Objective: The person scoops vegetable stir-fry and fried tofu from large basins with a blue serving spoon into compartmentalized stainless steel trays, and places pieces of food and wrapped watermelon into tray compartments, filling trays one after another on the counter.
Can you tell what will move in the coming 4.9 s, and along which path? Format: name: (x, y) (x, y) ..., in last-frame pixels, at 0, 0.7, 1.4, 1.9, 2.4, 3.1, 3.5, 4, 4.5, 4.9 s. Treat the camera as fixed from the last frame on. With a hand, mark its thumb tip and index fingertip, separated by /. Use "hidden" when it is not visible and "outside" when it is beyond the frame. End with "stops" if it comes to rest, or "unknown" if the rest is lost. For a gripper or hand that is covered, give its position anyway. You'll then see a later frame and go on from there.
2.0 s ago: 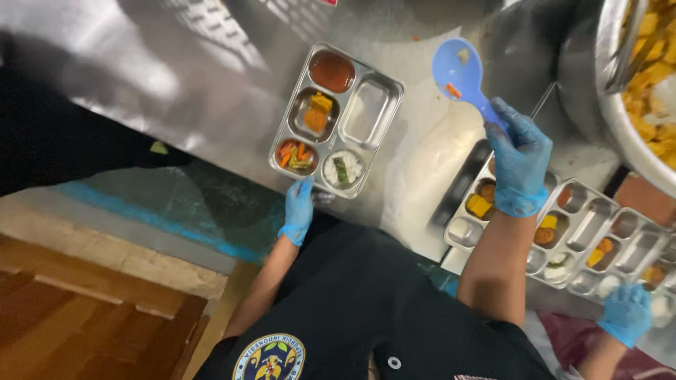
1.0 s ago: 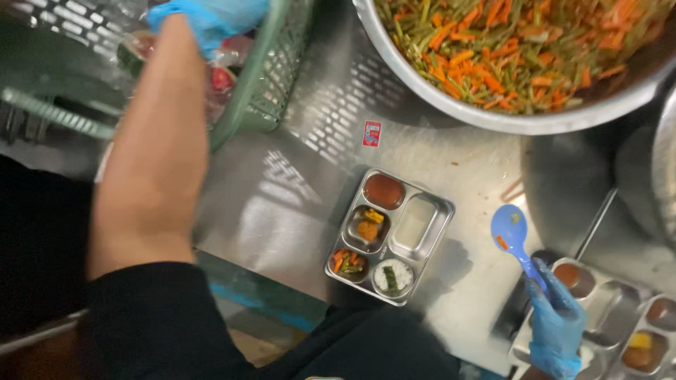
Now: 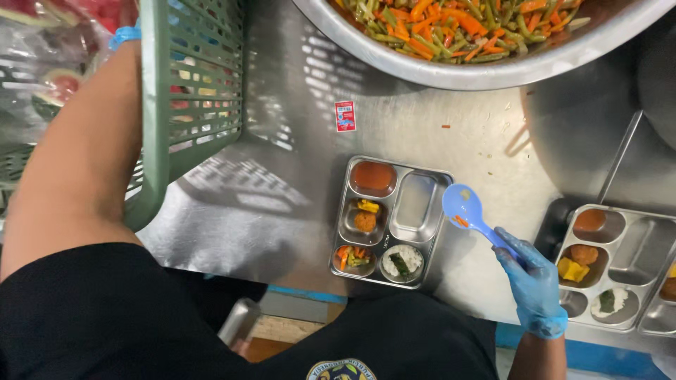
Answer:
blue serving spoon: (472, 215) (503, 237) (654, 372) (673, 269) (618, 186) outside outside outside outside outside
steel compartment tray: (607, 266) (607, 266) (607, 266) (607, 266) (607, 266) (607, 266) (607, 266) (607, 266) (607, 266) (554, 236)
wrapped watermelon slice: hidden hidden (569, 238) (606, 219) (606, 198) (572, 204) stops
wrapped watermelon slice: hidden hidden (570, 297) (574, 230) (546, 256) outside outside stops
wrapped watermelon slice: hidden hidden (607, 279) (585, 227) (560, 264) outside outside outside outside outside
right hand: (498, 255)/(501, 233) (525, 277)/(531, 256) outside/(660, 366) (643, 292)/(654, 281) (598, 223)/(623, 219) outside (668, 295)/outside outside outside outside

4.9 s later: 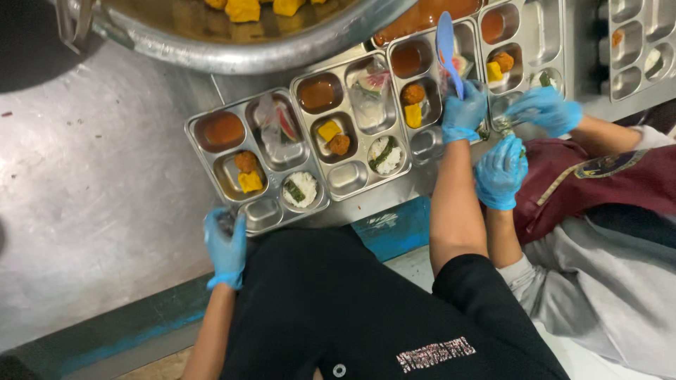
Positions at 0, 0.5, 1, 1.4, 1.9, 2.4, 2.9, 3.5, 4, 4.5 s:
blue serving spoon: (449, 53) (320, 137) outside outside outside outside outside outside (20, 268) (25, 288)
steel compartment tray: (257, 161) (250, 162) (128, 187) (134, 167) (111, 157) (109, 164) (90, 159) (81, 152) (94, 186) (98, 206)
wrapped watermelon slice: (456, 68) (436, 64) stops
left hand: (241, 218)/(227, 213) (213, 207)/(215, 210) (148, 249)/(157, 249) (155, 228)/(166, 228) (139, 218)/(149, 212) (147, 221)/(157, 215) (135, 213)/(144, 205) (127, 204)/(141, 205) (143, 235)/(155, 228) (143, 253)/(148, 242)
right hand: (453, 84)/(458, 79) (349, 155)/(348, 134) outside outside outside outside outside outside (35, 255)/(32, 248) (64, 260)/(29, 273)

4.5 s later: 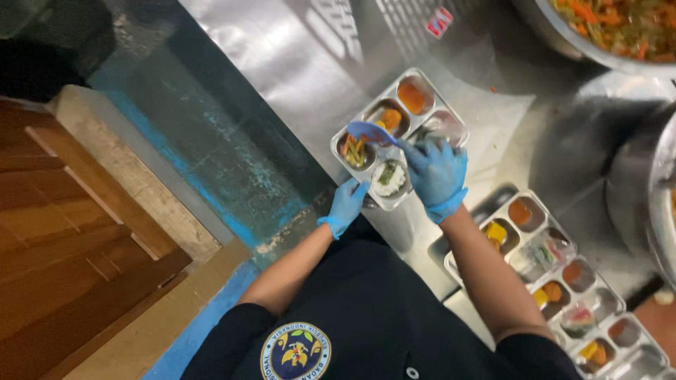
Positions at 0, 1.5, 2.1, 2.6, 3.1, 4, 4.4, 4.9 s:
blue serving spoon: (375, 134) (650, 31) (675, 15) (650, 33) (402, 138) (496, 147) (511, 225) (666, 114)
steel compartment tray: (399, 137) outside stops
steel compartment tray: (514, 243) (514, 243) (506, 247) (471, 196) (416, 137) (370, 101) (337, 47) (337, 47)
steel compartment tray: (570, 301) (570, 301) (570, 301) (570, 301) (570, 301) (570, 301) (570, 301) (551, 296)
left hand: (368, 182)/(374, 181) (331, 123)/(322, 114) (444, 248)/(436, 239) (409, 192)/(408, 186) (362, 124)/(361, 120) (304, 127)/(307, 127) (407, 212)/(411, 204) (502, 301)/(496, 294)
right hand: (410, 157)/(399, 138) (663, 48)/(675, 33) outside outside (432, 141)/(420, 139) (517, 187)/(522, 169) (526, 266)/(532, 251) outside

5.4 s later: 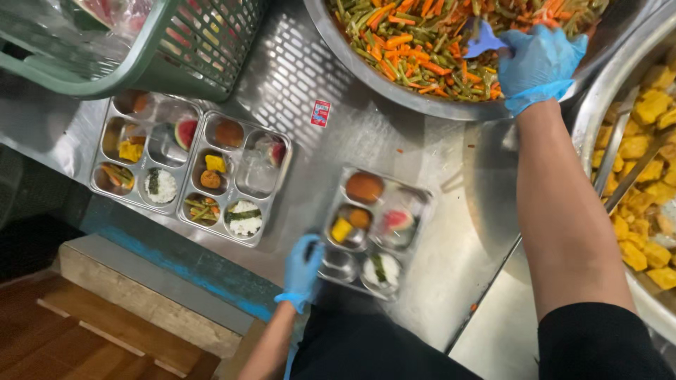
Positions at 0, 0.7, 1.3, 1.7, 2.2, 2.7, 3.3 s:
blue serving spoon: (486, 42) (509, 44) (351, 179) (297, 224) (310, 220) (384, 270) outside
steel compartment tray: (372, 232) (323, 189) (331, 183) (330, 200) (324, 196) (276, 187) (276, 187)
left hand: (320, 247)/(316, 239) (298, 238)/(300, 233) (311, 232)/(315, 235) (310, 249)/(317, 250) (293, 244)/(298, 242) (282, 257)/(295, 268) (539, 379)/(538, 366)
right hand: (507, 57)/(504, 46) (542, 64)/(552, 46) (389, 185)/(385, 167) (332, 226)/(318, 220) (345, 226)/(338, 211) (418, 295)/(419, 278) outside

